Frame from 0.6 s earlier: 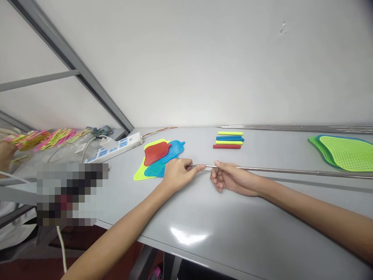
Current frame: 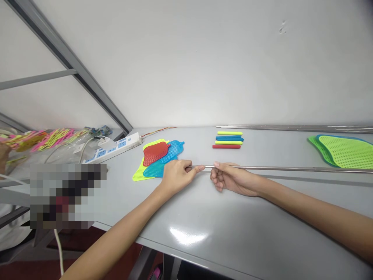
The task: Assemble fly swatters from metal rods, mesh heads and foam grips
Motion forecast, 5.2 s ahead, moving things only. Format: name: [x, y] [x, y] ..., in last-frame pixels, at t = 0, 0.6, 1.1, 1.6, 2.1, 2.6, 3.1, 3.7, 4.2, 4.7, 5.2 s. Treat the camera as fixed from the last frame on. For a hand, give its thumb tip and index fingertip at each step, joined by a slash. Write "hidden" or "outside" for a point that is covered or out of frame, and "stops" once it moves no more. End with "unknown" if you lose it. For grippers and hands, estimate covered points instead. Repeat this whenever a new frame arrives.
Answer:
left hand: [200, 166]/[186, 177] [202, 167]/[188, 178] [202, 168]/[190, 179] [202, 168]/[191, 179] [203, 166]/[193, 176] [203, 166]/[195, 173] [203, 166]/[195, 173] [207, 170]/[193, 176] [203, 168]/[191, 177] [203, 168]/[194, 178] [201, 168]/[196, 177]

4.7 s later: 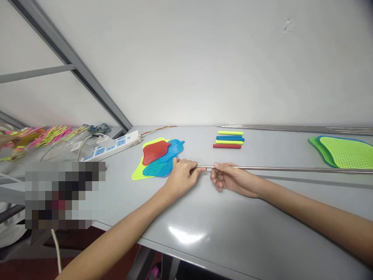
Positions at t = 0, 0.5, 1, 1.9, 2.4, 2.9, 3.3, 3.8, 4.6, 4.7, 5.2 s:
left hand: [203, 168]/[194, 178] [201, 168]/[197, 177] [207, 169]/[200, 175] [207, 169]/[204, 175] [207, 168]/[203, 178] [208, 168]/[202, 177] [208, 168]/[202, 178] [208, 169]/[203, 178] [207, 169]/[202, 169] [208, 169]/[203, 167] [207, 169]/[200, 170]

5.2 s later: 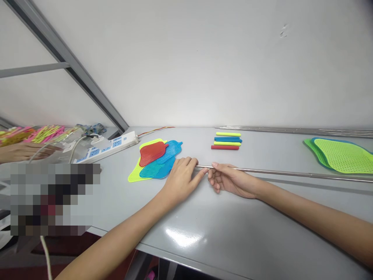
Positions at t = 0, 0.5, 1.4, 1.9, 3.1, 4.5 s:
left hand: [205, 170]/[198, 172] [202, 167]/[195, 164] [185, 165]/[180, 169] [185, 164]/[183, 171] [193, 170]/[189, 174] [187, 158]/[176, 170]

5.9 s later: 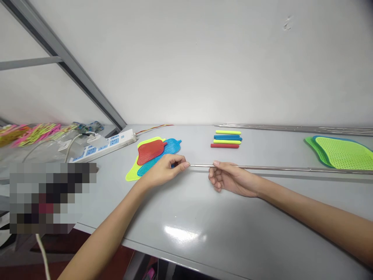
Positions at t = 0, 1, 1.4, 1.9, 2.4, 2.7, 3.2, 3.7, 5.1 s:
left hand: [189, 164]/[182, 173] [194, 169]/[182, 178] [194, 170]/[184, 179] [196, 171]/[186, 179] [196, 171]/[189, 178] [196, 171]/[190, 176] [197, 172]/[191, 176] [196, 171]/[190, 175] [192, 171]/[187, 177]
right hand: [216, 161]/[212, 177] [214, 170]/[210, 182] [215, 168]/[212, 182] [216, 166]/[213, 181] stops

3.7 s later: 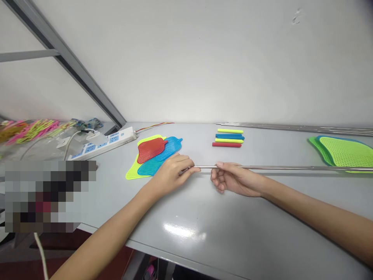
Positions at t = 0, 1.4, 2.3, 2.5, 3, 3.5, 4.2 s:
left hand: [198, 170]/[192, 174] [194, 170]/[188, 176] [195, 171]/[189, 175] [195, 169]/[189, 174] [200, 170]/[195, 173] [198, 168]/[193, 168] [202, 172]/[200, 168]

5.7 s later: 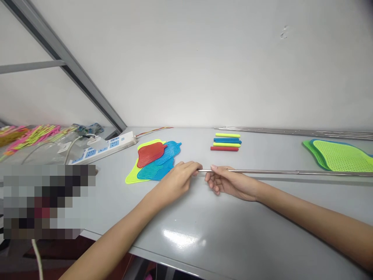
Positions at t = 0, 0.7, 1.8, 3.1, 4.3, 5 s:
long silver metal rod: [277, 172] [274, 165] [274, 164] [274, 169] [251, 197] [253, 201]
left hand: [191, 174]/[202, 174] [180, 169]/[194, 167] [191, 167]/[190, 167] [205, 177]/[208, 174] [204, 197]/[204, 198] [205, 195]/[205, 200]
right hand: [215, 165]/[207, 182] [221, 158]/[214, 173] [233, 149]/[225, 172] [216, 162]/[214, 180] [212, 185]/[217, 221] [210, 187]/[217, 222]

